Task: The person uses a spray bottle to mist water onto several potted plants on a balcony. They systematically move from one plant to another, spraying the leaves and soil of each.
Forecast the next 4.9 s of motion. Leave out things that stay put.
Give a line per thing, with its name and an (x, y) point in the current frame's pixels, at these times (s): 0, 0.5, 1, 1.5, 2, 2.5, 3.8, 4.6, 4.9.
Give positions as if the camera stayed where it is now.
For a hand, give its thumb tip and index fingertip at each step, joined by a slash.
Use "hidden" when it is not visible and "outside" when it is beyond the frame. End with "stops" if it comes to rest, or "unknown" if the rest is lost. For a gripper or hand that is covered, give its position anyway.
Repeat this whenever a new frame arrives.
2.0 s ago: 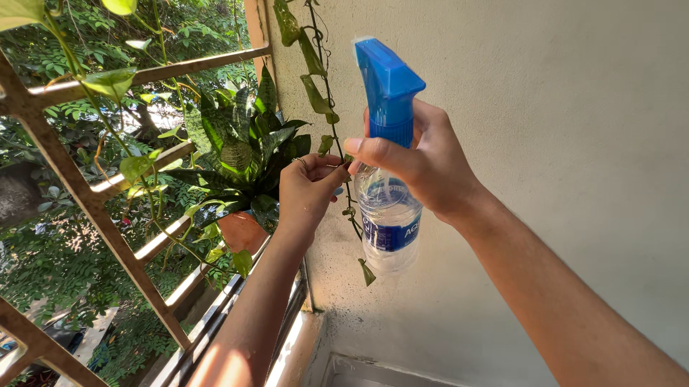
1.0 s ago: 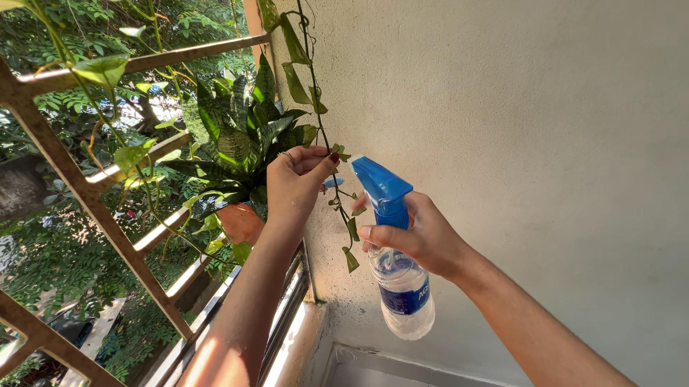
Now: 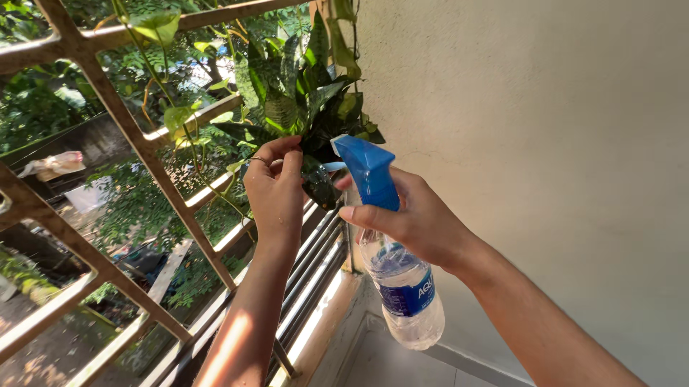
clear plastic spray bottle with blue nozzle: (392, 247) (345, 257) (302, 309) outside outside hidden hidden hidden hidden
left hand: (293, 150)/(297, 141) (253, 188)/(257, 178) (196, 286)/(197, 269) outside outside unknown
right hand: (345, 214)/(343, 195) (303, 219)/(302, 202) (250, 295)/(237, 264) outside/(193, 383) outside unknown

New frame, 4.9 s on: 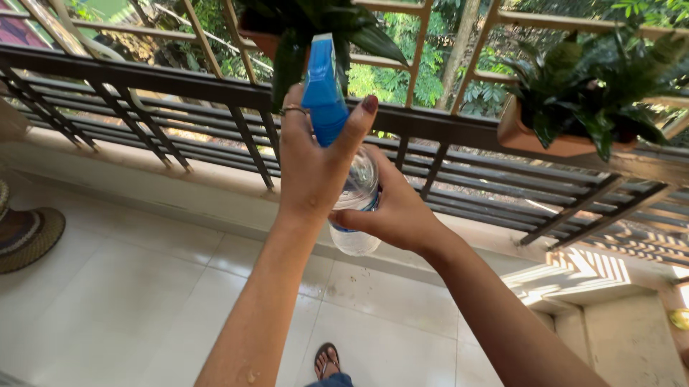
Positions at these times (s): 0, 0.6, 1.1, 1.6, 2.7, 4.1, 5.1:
clear plastic spray bottle with blue nozzle: (346, 161) (286, 135) (275, 129) (299, 118) (303, 121) (296, 119) (510, 131)
left hand: (369, 108)/(335, 92) (298, 76)/(285, 90) (279, 59)/(253, 73) (321, 49)/(302, 83) (312, 44)/(301, 49) (290, 50)/(271, 63) (573, 67)/(533, 84)
right hand: (336, 220)/(342, 149) (272, 183)/(292, 119) (263, 179)/(277, 126) (275, 170)/(294, 113) (287, 169)/(301, 118) (276, 171)/(295, 111) (463, 160)/(509, 121)

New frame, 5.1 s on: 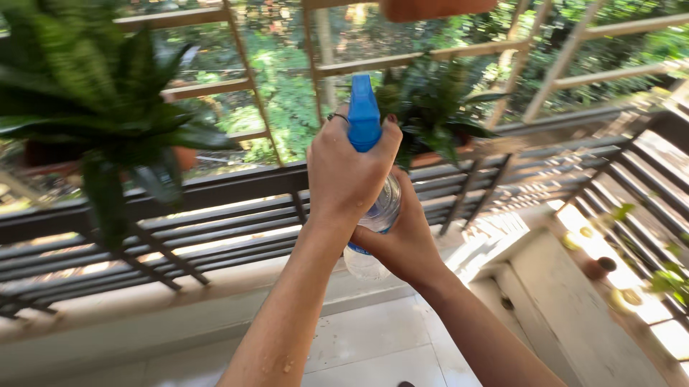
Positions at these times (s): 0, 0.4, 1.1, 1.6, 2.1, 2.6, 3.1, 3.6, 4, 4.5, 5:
clear plastic spray bottle with blue nozzle: (370, 185) (442, 203) (472, 214) (463, 212) (469, 211) (494, 212) (467, 216) (448, 214) (454, 214) (467, 213) (469, 211)
left hand: (393, 121)/(371, 140) (469, 150)/(448, 161) (503, 158)/(476, 179) (483, 158)/(463, 169) (495, 158)/(474, 165) (522, 157)/(500, 166) (484, 162)/(465, 169) (457, 165)/(442, 178) (461, 162)/(443, 173) (481, 156)/(464, 160) (485, 158)/(469, 163)
right hand: (343, 226)/(367, 172) (413, 235)/(435, 193) (449, 247)/(464, 200) (444, 247)/(453, 198) (451, 244)/(459, 198) (471, 246)/(484, 195) (447, 253)/(456, 203) (435, 253)/(439, 201) (442, 253)/(443, 202) (451, 247)/(456, 196) (452, 249)/(459, 198)

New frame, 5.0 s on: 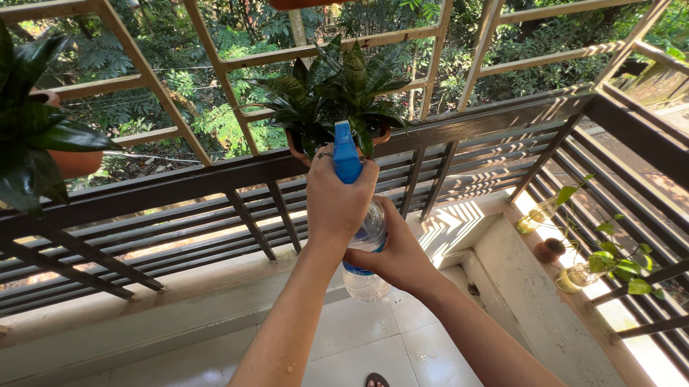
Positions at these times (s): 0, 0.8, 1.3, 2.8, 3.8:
clear plastic spray bottle with blue nozzle: (361, 216) (392, 220) (362, 222) (372, 216) (372, 216)
left hand: (368, 161)/(357, 166) (407, 163)/(390, 170) (372, 166)/(358, 169) (381, 159)/(364, 168) (379, 161)/(364, 170)
right hand: (343, 256)/(359, 201) (372, 253)/(388, 206) (345, 258)/(359, 207) (354, 253)/(370, 199) (355, 255)/(370, 201)

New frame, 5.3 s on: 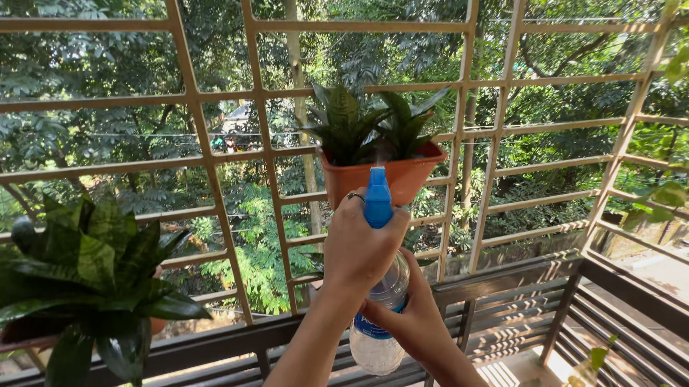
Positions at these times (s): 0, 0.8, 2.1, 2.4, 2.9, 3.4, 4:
clear plastic spray bottle with blue nozzle: (381, 273) (368, 270) (390, 254) (413, 256) (433, 258) (398, 260) (353, 262)
left hand: (402, 211)/(384, 218) (378, 210)/(362, 217) (411, 197)/(394, 204) (434, 199)/(416, 206) (456, 203)/(438, 208) (411, 204)/(396, 212) (362, 208)/(348, 213)
right hand: (362, 302)/(381, 250) (350, 303)/(368, 247) (371, 289)/(397, 228) (393, 289)/(420, 233) (412, 290)/(439, 237) (380, 296)/(405, 237) (334, 302)/(351, 243)

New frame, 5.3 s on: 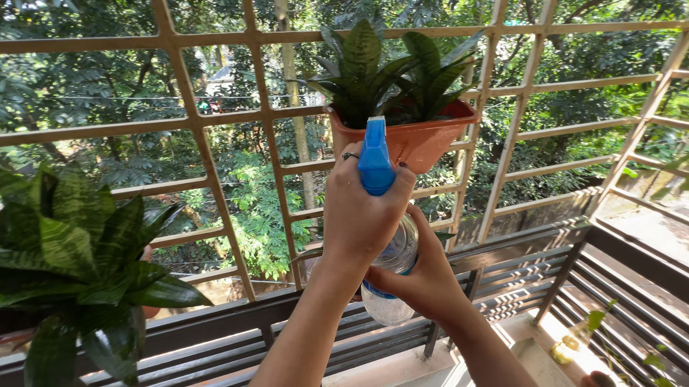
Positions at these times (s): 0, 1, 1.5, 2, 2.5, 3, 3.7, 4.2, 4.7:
clear plastic spray bottle with blue nozzle: (386, 229) (446, 228) (401, 233) (370, 227) (426, 228) (453, 229) (388, 228) (383, 233) (385, 236)
left hand: (408, 171)/(387, 176) (478, 168)/(457, 172) (418, 173)/(397, 176) (385, 160)/(362, 170) (458, 165)/(433, 171) (489, 168)/(465, 171) (411, 158)/(387, 179) (400, 163)/(380, 186) (410, 162)/(386, 180)
right hand: (367, 273)/(387, 206) (422, 269)/(447, 205) (381, 279)/(399, 211) (352, 275)/(365, 205) (403, 269)/(421, 207) (428, 272)/(455, 205) (366, 269)/(385, 201) (363, 276)/(382, 205) (363, 274)/(383, 210)

